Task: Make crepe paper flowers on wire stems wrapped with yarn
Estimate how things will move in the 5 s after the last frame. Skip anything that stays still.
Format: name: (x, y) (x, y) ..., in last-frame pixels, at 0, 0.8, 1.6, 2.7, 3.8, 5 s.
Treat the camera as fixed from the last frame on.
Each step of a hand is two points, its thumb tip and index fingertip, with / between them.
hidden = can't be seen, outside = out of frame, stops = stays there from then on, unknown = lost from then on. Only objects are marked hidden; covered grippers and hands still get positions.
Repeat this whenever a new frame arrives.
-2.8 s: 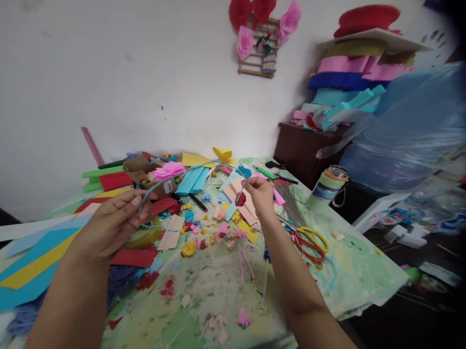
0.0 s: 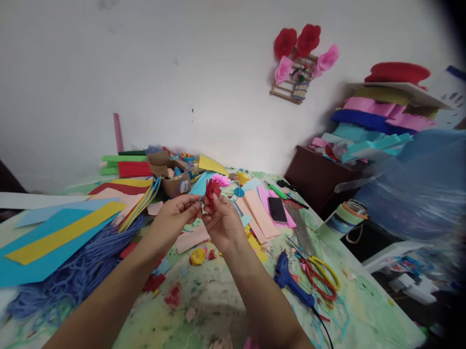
yarn-wrapped wire stem with pink, yellow and blue flowers: (227, 184) (230, 188) (241, 183) (251, 199) (253, 195) (259, 192)
red crepe paper flower: (213, 190) (207, 196) (199, 194) (223, 205) stops
left hand: (207, 203)/(206, 200) (200, 210)/(200, 215) (192, 198)/(186, 198) (209, 212)/(203, 205) (210, 209)/(204, 207) (211, 209)/(209, 208)
right hand: (210, 195)/(214, 197) (211, 196)/(211, 197) (205, 203)/(203, 206) (207, 199)/(201, 206) (210, 202)/(204, 208) (215, 198)/(212, 201)

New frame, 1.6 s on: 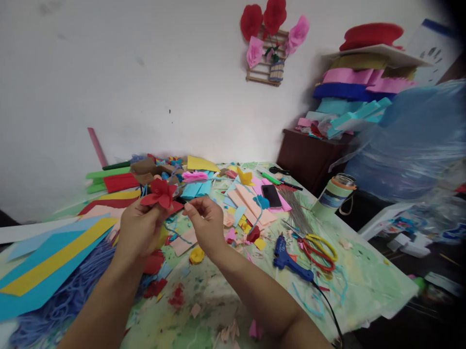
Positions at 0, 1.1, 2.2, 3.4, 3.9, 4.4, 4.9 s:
yarn-wrapped wire stem with pink, yellow and blue flowers: (222, 177) (237, 191) (238, 186) (241, 183) (240, 180) (236, 181) (222, 181)
red crepe paper flower: (162, 196) (185, 202) (187, 202) (188, 200) (190, 201) (190, 200) (195, 201)
left hand: (173, 200)/(166, 202) (194, 211)/(187, 206) (195, 208)/(189, 207) (195, 208)/(193, 208) (196, 209)/(195, 210) (197, 209)/(195, 210) (193, 212)/(197, 209)
right hand: (187, 204)/(186, 207) (191, 199)/(186, 207) (195, 201)/(191, 209) (198, 197)/(197, 200) (200, 198)/(196, 200) (203, 196)/(200, 206) (196, 195)/(198, 203)

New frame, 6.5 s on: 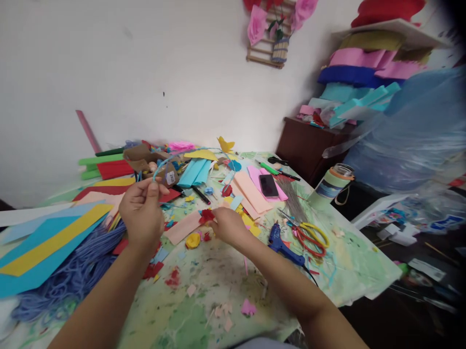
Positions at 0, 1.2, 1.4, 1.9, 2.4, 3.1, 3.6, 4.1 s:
yarn-wrapped wire stem with pink, yellow and blue flowers: (204, 149) (235, 177) (241, 181) (247, 186) (235, 172) (282, 181) (279, 178) hidden
blue hot glue gun: (280, 244) (293, 229) (287, 238) (273, 235) (276, 227) (284, 252) (281, 255) (324, 257)
right hand: (210, 222)/(212, 221) (285, 238)/(284, 233) (279, 253)/(273, 247) (266, 255)/(260, 250) (272, 233)/(258, 237) (273, 268)/(259, 258) (266, 269)/(257, 254) (296, 253)/(287, 248)

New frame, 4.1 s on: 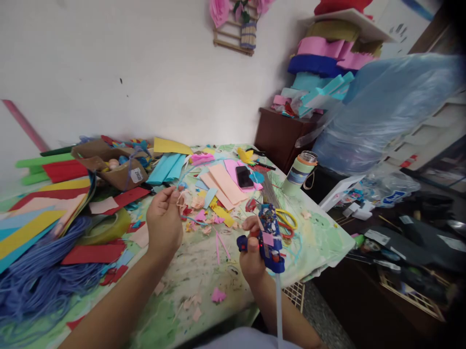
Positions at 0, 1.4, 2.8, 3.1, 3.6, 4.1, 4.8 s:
yarn-wrapped wire stem with pink, yellow and blue flowers: hidden (218, 162) (243, 180) stops
blue hot glue gun: (269, 238) (264, 210) (238, 230) (234, 229) (231, 229) (227, 231) (225, 234)
right hand: (250, 237)/(246, 234) (261, 215)/(261, 211) (229, 244)/(226, 237) (220, 241)/(230, 240) (215, 241)/(228, 242) (212, 243)/(226, 245) (208, 244)/(225, 245)

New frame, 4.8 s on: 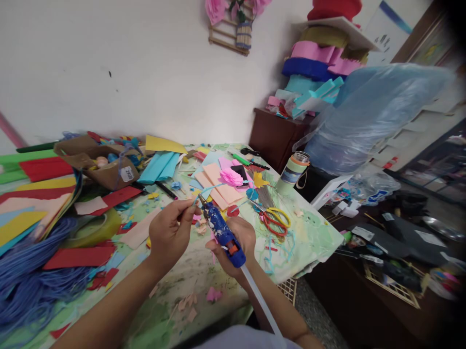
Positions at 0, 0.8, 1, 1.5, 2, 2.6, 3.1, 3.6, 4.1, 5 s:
yarn-wrapped wire stem with pink, yellow and blue flowers: (240, 179) (222, 160) (170, 115) (130, 117) (135, 138) (135, 179) (128, 187) stops
red crepe paper flower: (177, 210) (177, 210) (177, 210) (177, 210) (172, 213) (113, 168) (113, 162) (114, 163) (118, 165) (109, 164)
blue hot glue gun: (222, 232) (225, 238) (230, 224) (213, 227) stops
left hand: (192, 207)/(196, 204) (161, 189)/(162, 188) (107, 174)/(105, 176) (57, 164)/(53, 173) (79, 173)/(84, 173) (115, 186)/(123, 191) (110, 186)/(121, 185) (108, 185)/(120, 183) (107, 185)/(120, 184) (106, 185)/(120, 190)
right hand: (205, 242)/(222, 243) (213, 239)/(225, 235) (226, 233)/(235, 231) (215, 226)/(212, 217) (179, 210)/(176, 211) (124, 159)/(125, 157) (126, 158)/(120, 164) (127, 158)/(121, 163) (129, 159)/(124, 165) (121, 169)/(111, 159)

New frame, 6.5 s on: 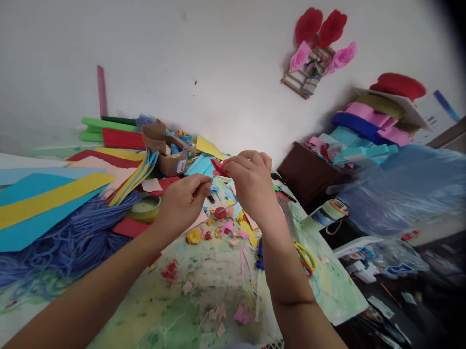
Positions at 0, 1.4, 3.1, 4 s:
yarn-wrapped wire stem with pink, yellow and blue flowers: (216, 192) (242, 167) (270, 179) (236, 168)
red crepe paper flower: (220, 168) (214, 167) (216, 181) (226, 178)
right hand: (230, 170)/(221, 176) (221, 186)/(231, 160) (229, 179)/(222, 174) (232, 179)/(228, 181)

